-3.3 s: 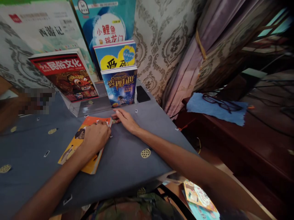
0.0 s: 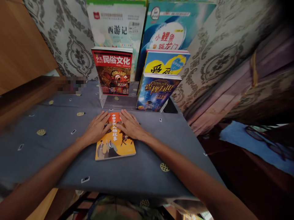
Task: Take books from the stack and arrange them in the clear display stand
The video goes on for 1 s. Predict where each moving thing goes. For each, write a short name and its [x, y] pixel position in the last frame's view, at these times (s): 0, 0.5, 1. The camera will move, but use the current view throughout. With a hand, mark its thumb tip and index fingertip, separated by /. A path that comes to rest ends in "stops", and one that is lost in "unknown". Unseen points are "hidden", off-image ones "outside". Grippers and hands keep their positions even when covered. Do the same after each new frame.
left hand: [111, 124]/[110, 115] [107, 123]/[106, 114] [105, 119]/[105, 116]
right hand: [115, 124]/[118, 114] [117, 146]/[121, 127] [119, 146]/[121, 126]

